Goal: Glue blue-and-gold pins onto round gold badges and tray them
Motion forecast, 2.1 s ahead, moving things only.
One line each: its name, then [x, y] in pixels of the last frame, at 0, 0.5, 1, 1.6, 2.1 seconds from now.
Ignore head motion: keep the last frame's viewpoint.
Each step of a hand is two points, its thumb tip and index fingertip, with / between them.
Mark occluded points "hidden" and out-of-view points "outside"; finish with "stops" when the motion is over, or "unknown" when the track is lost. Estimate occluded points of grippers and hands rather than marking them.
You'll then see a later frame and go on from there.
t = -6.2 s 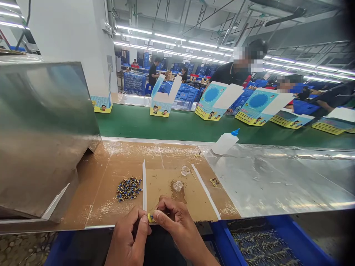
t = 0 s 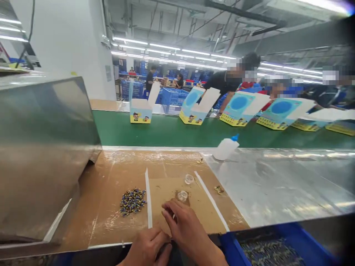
left hand: [166, 240]/[169, 246] [142, 206]/[141, 189] [126, 188]/[133, 179] [140, 204]/[143, 202] [146, 204]/[150, 215]
right hand: [164, 210]/[160, 213] [148, 194]/[144, 196] [144, 197]/[146, 200] [149, 197]/[147, 201] [149, 200]/[148, 207]

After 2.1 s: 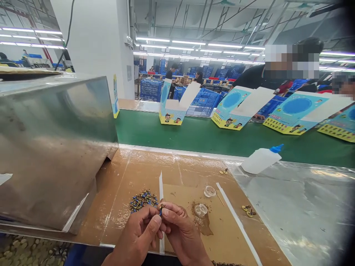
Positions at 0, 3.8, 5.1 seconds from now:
blue-and-gold pin: [161, 211] [173, 238] [168, 229]
round gold badge: hidden [149, 238] [164, 232]
left hand: [160, 216]/[163, 228] [146, 235]/[147, 237] [163, 228]/[163, 230]
right hand: [163, 211]/[161, 218] [178, 227]/[173, 246] [175, 225]/[166, 239]

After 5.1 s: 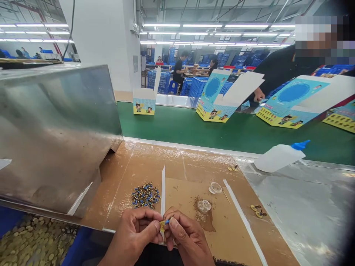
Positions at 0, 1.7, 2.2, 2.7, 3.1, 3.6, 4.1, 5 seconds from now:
blue-and-gold pin: [167, 222] [174, 218] [175, 219] [187, 218] [216, 213] [213, 208] [211, 207] [210, 208]
round gold badge: [163, 225] [166, 225] [166, 223] [166, 221] [190, 228] [191, 231] stops
left hand: [162, 220]/[162, 222] [164, 219]/[166, 233] [166, 218]/[167, 231] [167, 217]/[166, 231] [189, 224]/[187, 238] [187, 230]/[187, 239] stops
right hand: [173, 219]/[165, 231] [178, 219]/[168, 229] [177, 222]/[167, 230] [189, 220]/[182, 228] [218, 210]/[231, 231] [213, 204]/[228, 222] [211, 203]/[227, 221] [210, 204]/[226, 220]

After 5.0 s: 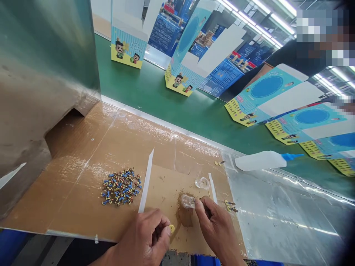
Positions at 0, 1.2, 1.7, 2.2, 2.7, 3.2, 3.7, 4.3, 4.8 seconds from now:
blue-and-gold pin: [194, 202] [193, 201] [194, 200] [194, 201] [196, 202] [197, 203] [244, 208] [189, 264] outside
round gold badge: [171, 228] [173, 229] [173, 229] [172, 229] [173, 229] [173, 229] [172, 227] [176, 259] outside
left hand: [166, 229]/[165, 238] [167, 231]/[166, 237] [167, 230]/[167, 236] [167, 231]/[167, 238] [166, 230]/[167, 237] [167, 231]/[167, 238] [167, 227]/[166, 237] outside outside
right hand: [197, 199]/[208, 218] [197, 206]/[198, 217] [198, 206]/[200, 219] [196, 204]/[203, 221] [200, 203]/[208, 223] [199, 202]/[210, 222] [234, 206]/[241, 230] outside outside

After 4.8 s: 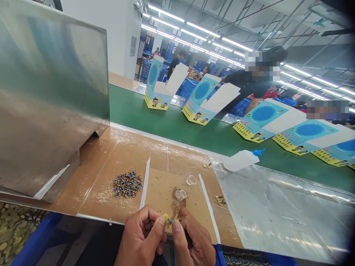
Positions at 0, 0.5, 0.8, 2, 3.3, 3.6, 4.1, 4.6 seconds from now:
blue-and-gold pin: [171, 221] [169, 220] [168, 222] [161, 224] [154, 226] [154, 225] [154, 227] [154, 222]
round gold badge: [166, 219] [165, 219] [164, 220] [160, 222] [152, 224] [152, 223] [152, 224] [152, 220]
left hand: [169, 215]/[162, 231] [167, 214]/[162, 231] [166, 217]/[163, 233] [156, 222]/[157, 235] [146, 227]/[153, 237] [146, 227]/[152, 236] [146, 228]/[152, 238] [146, 224]/[152, 232]
right hand: [177, 221]/[176, 244] [175, 221]/[174, 242] [173, 223]/[173, 243] [169, 224]/[164, 235] [162, 224]/[156, 236] [162, 227]/[156, 239] [163, 228]/[156, 238] [162, 223]/[160, 237]

